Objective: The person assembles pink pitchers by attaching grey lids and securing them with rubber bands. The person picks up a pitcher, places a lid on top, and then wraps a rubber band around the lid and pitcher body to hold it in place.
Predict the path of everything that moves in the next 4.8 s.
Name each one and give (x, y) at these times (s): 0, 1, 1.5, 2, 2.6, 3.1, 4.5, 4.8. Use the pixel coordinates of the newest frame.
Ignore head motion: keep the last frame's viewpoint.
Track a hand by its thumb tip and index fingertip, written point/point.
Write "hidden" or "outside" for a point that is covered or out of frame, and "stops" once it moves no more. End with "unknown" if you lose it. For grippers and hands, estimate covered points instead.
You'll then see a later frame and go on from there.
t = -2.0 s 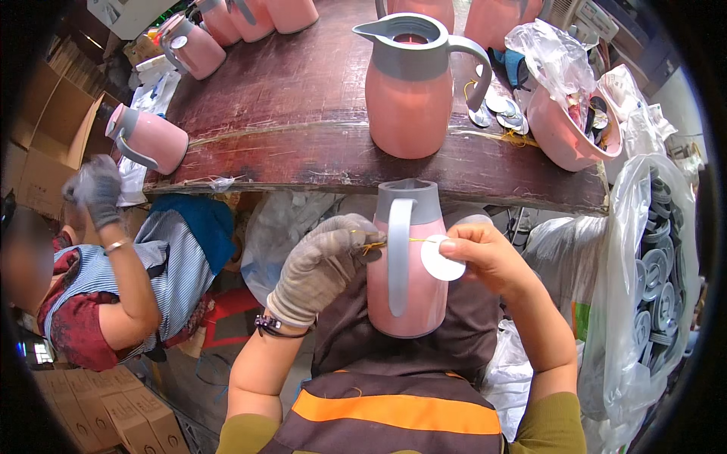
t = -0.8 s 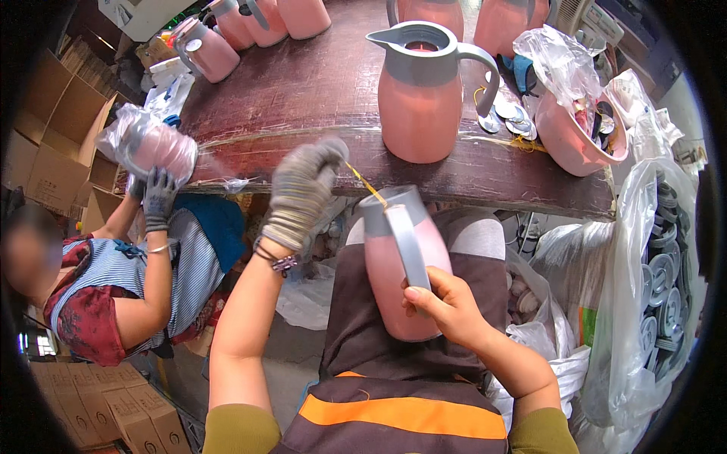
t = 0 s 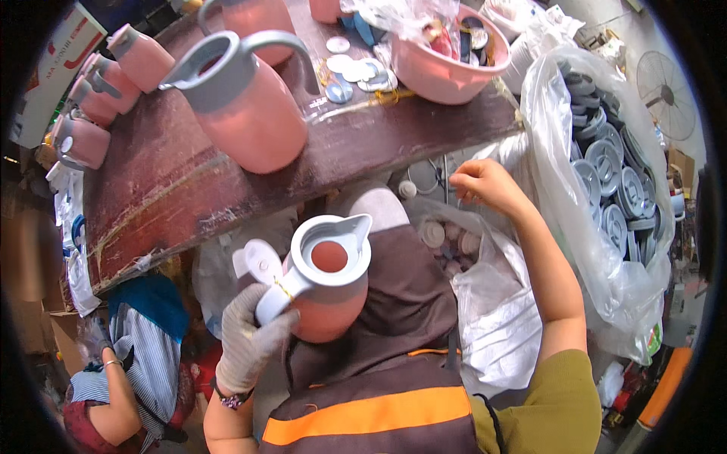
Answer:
pink pitcher with grey handle: (327, 281) (349, 288) (307, 317) (301, 329) (299, 350) (328, 323) (292, 358) (279, 332)
round tag with gold band: (262, 261) (318, 260) (322, 278) (330, 283) (358, 278) hidden (327, 294) (310, 311)
pink lid with grey lever: hidden (387, 235) (324, 299) (284, 347) (280, 385) (367, 264) (267, 373) (250, 313)
left hand: (296, 321)/(290, 306) (342, 318)/(332, 298) (338, 334)/(329, 306) (333, 336)/(331, 307) (316, 288)/(312, 265) (421, 368)/(415, 330) (320, 358)/(328, 330) (354, 367)/(361, 349)
right hand: (452, 179)/(455, 187) (410, 255)/(427, 198) (388, 315)/(392, 258) (380, 339)/(353, 309) (379, 367)/(358, 361) (351, 234)/(362, 226) (396, 385)/(343, 335) (356, 321)/(329, 239)

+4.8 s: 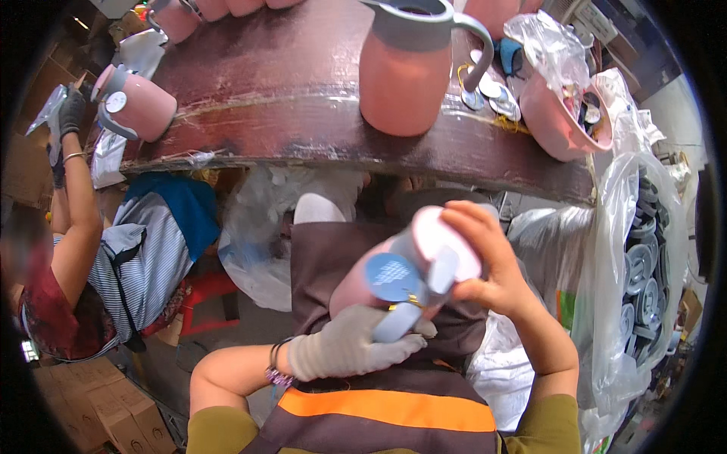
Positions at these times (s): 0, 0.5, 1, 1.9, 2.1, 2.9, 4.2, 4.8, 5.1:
pink pitcher with grey handle: (381, 284) (228, 81) (185, 39) stops
round tag with gold band: (392, 277) (175, 57) hidden hidden hidden hidden hidden hidden hidden
pink lid with grey lever: (445, 244) (183, 37) (157, 10) stops
pink pitcher with grey handle: (406, 70) (406, 70) (410, 70) (359, 178) (375, 188) (432, 218) (416, 218) (413, 221) (397, 227)
grey round base cap: hidden hidden hidden (620, 284) (638, 273) (586, 218) (519, 220) (515, 217) (508, 248)
left hand: (415, 346)/(424, 331) (219, 83)/(223, 86) (423, 19)/outside (250, 158)/(275, 146) (268, 164)/(296, 156) (349, 196)/(377, 194) (320, 215)/(348, 199) (323, 222)/(346, 206) (296, 201)/(327, 189)
right hand: (448, 301)/(450, 216) (484, 238)/(484, 212) (636, 247)/(639, 244) (617, 268)/(620, 276) (640, 284)/(640, 287) (591, 254)/(595, 253) (532, 253)/(530, 248) (522, 247)/(521, 247) (508, 285)/(504, 269)

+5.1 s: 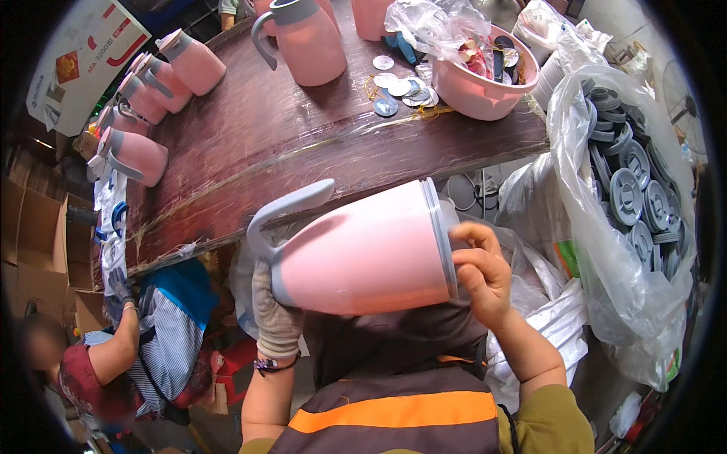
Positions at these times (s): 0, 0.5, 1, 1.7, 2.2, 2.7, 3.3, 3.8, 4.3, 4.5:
pink pitcher with grey handle: (361, 252) (370, 275) (375, 278) (358, 278) (331, 252) (335, 253) (341, 267) stops
grey round base cap: (442, 238) (457, 266) (457, 272) (446, 282) (425, 260) hidden hidden hidden hidden hidden
round tag with gold band: hidden hidden hidden hidden hidden (382, 157) (389, 171) (362, 231) (340, 243) (337, 240)
left hand: (255, 267)/(280, 247) (272, 293)/(268, 249) (282, 285)/(289, 256) (241, 279)/(258, 243) (253, 275)/(234, 239) (301, 254)/(312, 244) (296, 254)/(315, 246) (333, 248)/(333, 227) (269, 259)/(278, 240) (309, 258)/(307, 219)
right hand: (453, 274)/(448, 259) (446, 250)/(430, 242) (469, 229)/(432, 198) (431, 294)/(431, 256) (430, 213)/(421, 215) (387, 194)/(385, 160) (403, 188)/(390, 172) (368, 221)/(368, 222) (378, 223)/(357, 228) (357, 232)/(352, 235)

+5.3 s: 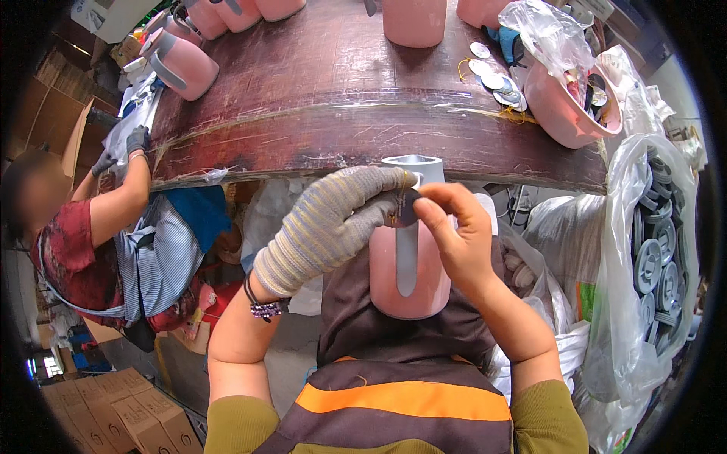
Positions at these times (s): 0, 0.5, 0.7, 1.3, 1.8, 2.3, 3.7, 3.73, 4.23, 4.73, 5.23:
pink pitcher with grey handle: (410, 244) (411, 235) (412, 238) (437, 265) (453, 272) (425, 280) (418, 280) (418, 281) (388, 324) (348, 235) (244, 69)
round tag with gold band: (402, 208) (404, 219) (405, 223) (407, 233) (433, 250) (429, 272) (456, 292) (455, 293) (418, 268) hidden hidden
pink lid with grey lever: hidden hidden hidden hidden (548, 251) (508, 284) (492, 241) (494, 241) (448, 343) (343, 164) (200, 30)
left hand: (390, 207)/(403, 181) (358, 171)/(365, 159) (356, 228)/(356, 223) (395, 282)/(398, 264) (433, 298)/(429, 276) (429, 315)/(434, 291) (460, 345)/(458, 319) (457, 336)/(454, 311) (411, 274)/(414, 260) (349, 281)/(354, 254) (230, 94)/(221, 92)
right hand: (413, 215)/(418, 190) (392, 255)/(438, 190) (387, 258)/(443, 199) (493, 302)/(500, 294) (536, 271)/(544, 260) (458, 317)/(482, 258) (457, 215)/(458, 206) (458, 219)/(461, 207) (443, 382)/(427, 321) (495, 252)/(488, 211) (478, 267)/(477, 247)

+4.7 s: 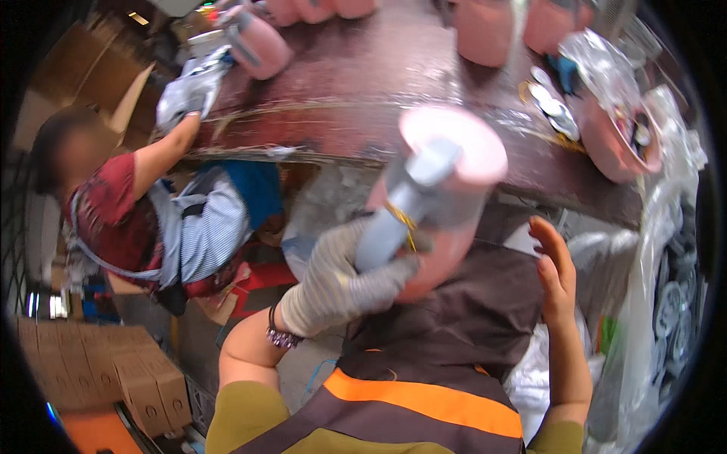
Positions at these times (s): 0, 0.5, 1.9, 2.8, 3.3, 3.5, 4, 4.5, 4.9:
pink pitcher with grey handle: (426, 216) (319, 63) (295, 30) stops
pink lid with grey lever: (452, 145) (280, 19) outside stops
pink pitcher with grey handle: (485, 28) (485, 28) (443, 19) (481, 203) (480, 203) (468, 202) (474, 228) (477, 249) (472, 261)
grey round base cap: hidden hidden (671, 308) (581, 217) (571, 219) (564, 233) (555, 263) (552, 284) (551, 292)
left hand: (415, 262)/(421, 239) (308, 79)/(297, 76) (439, 37)/(411, 21) (407, 182)/(429, 182) (397, 179)/(419, 172) (386, 173)/(409, 166) (392, 195)/(410, 176) (410, 214)/(423, 194) (412, 219)/(426, 202)
right hand: (537, 262)/(535, 225) (516, 280)/(518, 262) (661, 292)/(679, 286) (571, 266)/(580, 254) (561, 271)/(561, 257) (563, 274)/(569, 238) (555, 257)/(557, 230) (588, 238)/(568, 205) (595, 242)/(569, 210)

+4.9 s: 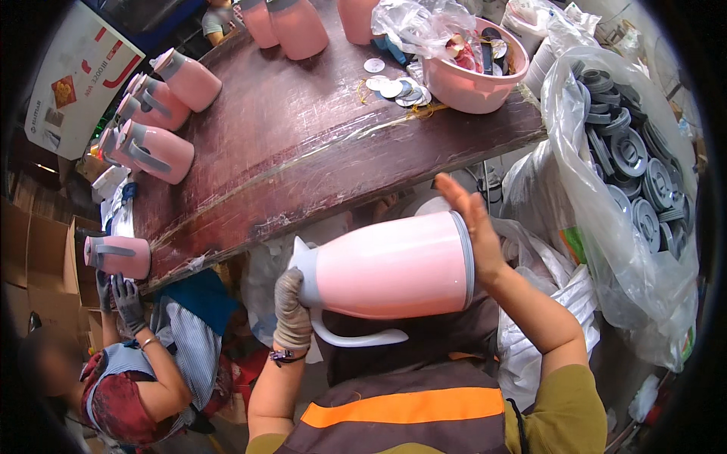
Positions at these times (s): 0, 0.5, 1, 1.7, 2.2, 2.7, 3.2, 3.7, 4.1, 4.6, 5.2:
pink pitcher with grey handle: (386, 270) (380, 256) (382, 255) (396, 275) (410, 282) (404, 268) (386, 280) (312, 239) (277, 161) (272, 151) (277, 152)
grey round base cap: (466, 260) (454, 243) (453, 240) (475, 233) (475, 247) (475, 258) (449, 275) (424, 226) hidden hidden hidden
round tag with gold band: hidden hidden hidden hidden hidden hidden hidden hidden (393, 90) (374, 69) (331, 160)
left hand: (295, 274)/(311, 249) (280, 267)/(299, 250) (288, 268)/(308, 251) (336, 288)/(332, 249) (341, 305)/(350, 284) (318, 279)/(329, 259) (304, 268)/(322, 263) (209, 240)/(226, 217) (252, 139)/(235, 139) (226, 204)/(240, 186) (305, 203)/(305, 186)
right hand: (480, 190)/(444, 175) (477, 204)/(450, 185) (454, 218)/(436, 195) (412, 280)/(423, 232) (442, 222)/(442, 196) (488, 224)/(475, 203) (451, 299)/(446, 252) (443, 201)/(435, 200) (386, 103)/(393, 93) (380, 77)/(381, 75) (335, 168)/(323, 161)

